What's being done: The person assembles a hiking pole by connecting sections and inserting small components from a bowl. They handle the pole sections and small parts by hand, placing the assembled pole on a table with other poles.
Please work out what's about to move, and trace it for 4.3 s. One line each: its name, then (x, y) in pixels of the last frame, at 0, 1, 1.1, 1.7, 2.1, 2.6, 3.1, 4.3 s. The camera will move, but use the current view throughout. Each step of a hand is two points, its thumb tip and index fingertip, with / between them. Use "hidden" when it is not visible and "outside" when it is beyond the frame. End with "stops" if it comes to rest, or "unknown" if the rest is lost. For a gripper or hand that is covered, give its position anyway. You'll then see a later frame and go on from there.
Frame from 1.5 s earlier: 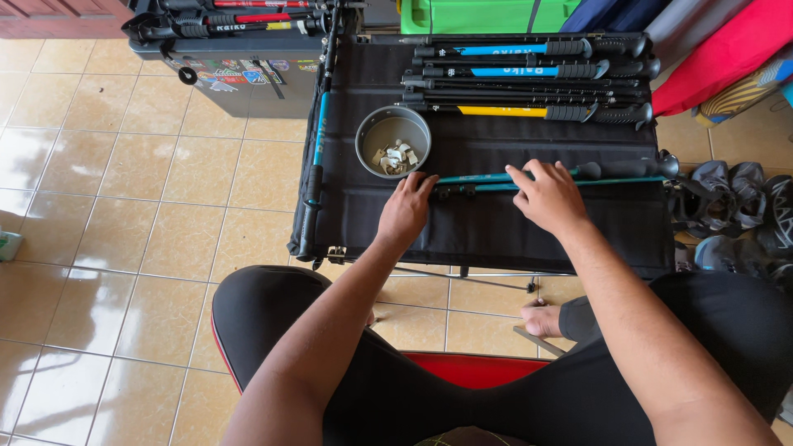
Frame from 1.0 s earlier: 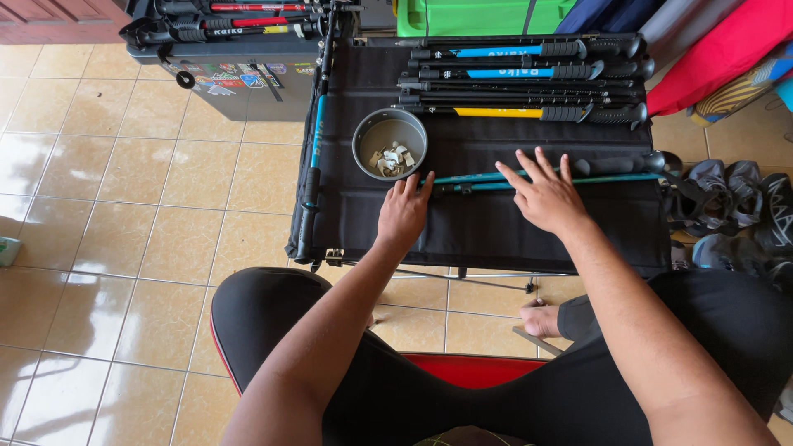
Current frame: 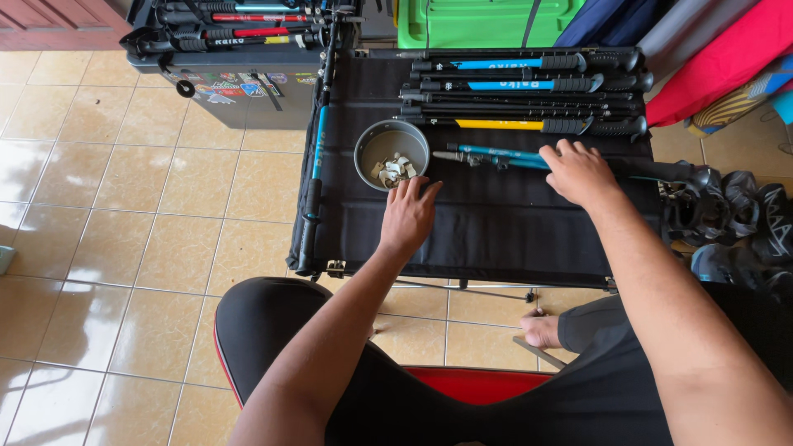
teal hiking pole with dark grip: (555, 161) (532, 139) (532, 139) (529, 130) (529, 128) (530, 137) stops
teal hiking pole shaft with pointed tip: (550, 167) (530, 148) (529, 148) (529, 140) (529, 142) (530, 145) (529, 144) (523, 147)
gray metal bowl of small white parts: (392, 155) (374, 158) (374, 158) (375, 159) (375, 160) (376, 161) (376, 160) (414, 177)
left hand: (428, 205)/(439, 185) (409, 187)/(404, 190) (409, 188)/(404, 191) (408, 190)/(403, 196) (406, 193)/(402, 196) (409, 203)/(404, 196) (404, 196)/(403, 195) (431, 211)/(438, 214)
right hand: (553, 176)/(548, 157) (525, 145)/(507, 137) (521, 144)/(501, 136) (537, 137)/(514, 124) (536, 130)/(508, 124) (532, 143)/(514, 133) (534, 135)/(511, 129) (522, 147)/(519, 133)

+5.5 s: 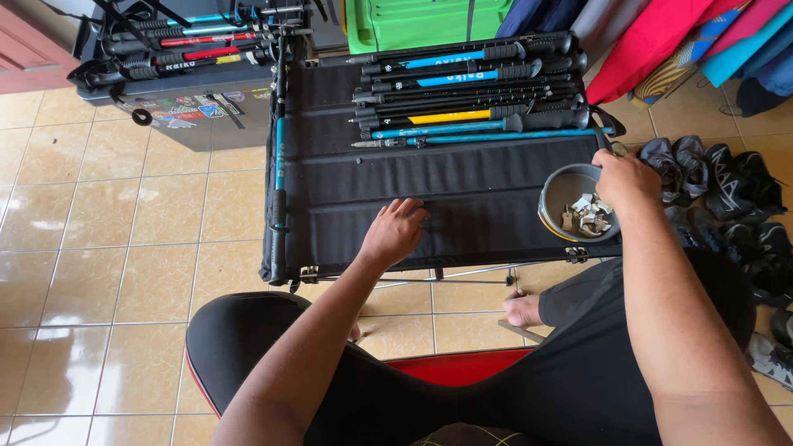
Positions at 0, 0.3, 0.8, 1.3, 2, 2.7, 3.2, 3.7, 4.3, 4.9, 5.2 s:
gray metal bowl of small white parts: (581, 203) (579, 204) (579, 204) (579, 204) (579, 204) (579, 204) (579, 204) (555, 203) (436, 220) (361, 172) (304, 169)
blue and black hiking pole with white lock levers: (280, 154) (280, 154) (285, 156) (346, 166) (390, 172) (476, 164) (490, 172) (486, 172) (479, 173) stops
left hand: (418, 226)/(426, 213) (404, 215)/(409, 204) (291, 201)/(284, 187) (377, 205)/(358, 203) (359, 198)/(349, 169) (361, 201)/(365, 182) (359, 201)/(377, 175) (379, 202)/(380, 187) (417, 225)/(405, 204) (331, 187)/(322, 170) (283, 192)/(268, 176)
right hand: (615, 180)/(596, 169) (533, 170)/(528, 157) (369, 203)/(368, 196) (354, 186)/(361, 180) (406, 190)/(404, 176) (505, 164)/(502, 155) (555, 162)/(544, 161) (516, 224)/(525, 212) (449, 242)/(451, 219) (392, 171)/(399, 155) (337, 165)/(341, 149)

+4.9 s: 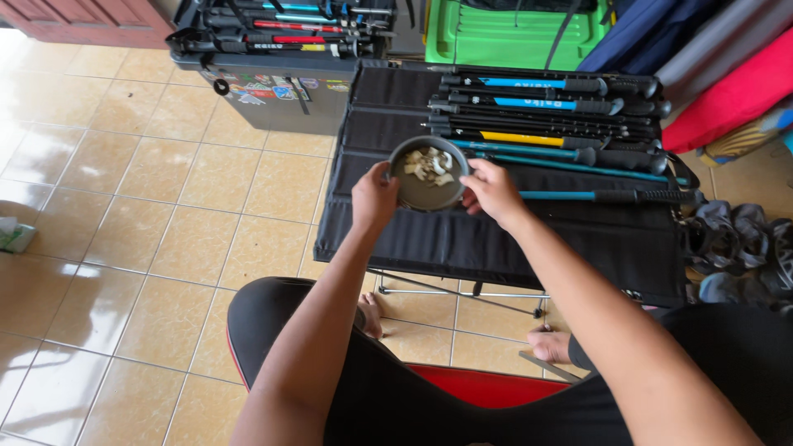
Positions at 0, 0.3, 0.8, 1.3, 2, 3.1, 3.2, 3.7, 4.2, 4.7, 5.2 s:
gray metal bowl of small white parts: (429, 172) (373, 159) (359, 166) stops
blue and black hiking pole with white lock levers: (545, 195) (545, 195) (545, 195) (566, 209) (569, 219) (564, 221) (564, 220) (564, 221) (565, 219) (579, 222) (574, 224)
left hand: (396, 181)/(389, 164) (347, 177)/(335, 159) (349, 183)/(328, 162) (442, 221)/(450, 200) (451, 221)/(456, 202) (454, 226)/(455, 204) (455, 227)/(454, 205) (454, 227)/(453, 204) (455, 226)/(454, 201) stops
right hand: (460, 177)/(467, 163) (404, 161)/(409, 147) (419, 177)/(415, 165) (496, 215)/(489, 208) (501, 224)/(492, 212) (499, 225)/(487, 214) (498, 225)/(486, 213) (495, 224)/(487, 213) (496, 222)/(490, 211) (479, 228)/(493, 218) (467, 225)/(481, 213)

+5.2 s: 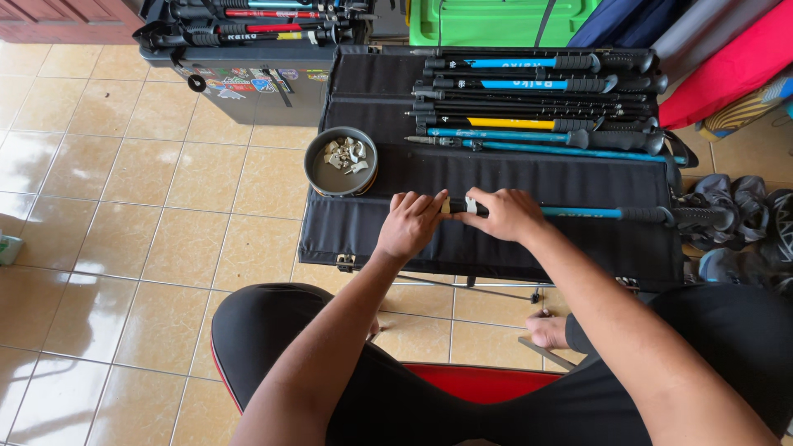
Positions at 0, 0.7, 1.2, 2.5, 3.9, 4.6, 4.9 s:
left hand: (448, 215)/(444, 193) (449, 217)/(444, 198) (439, 202)/(434, 196) (444, 226)/(444, 206) (441, 216)/(439, 209) (444, 217)/(434, 212) (441, 215)/(440, 210)
right hand: (456, 218)/(471, 204) (455, 224)/(472, 205) (451, 220)/(464, 199) (467, 231)/(461, 202) (490, 218)/(487, 208) stops

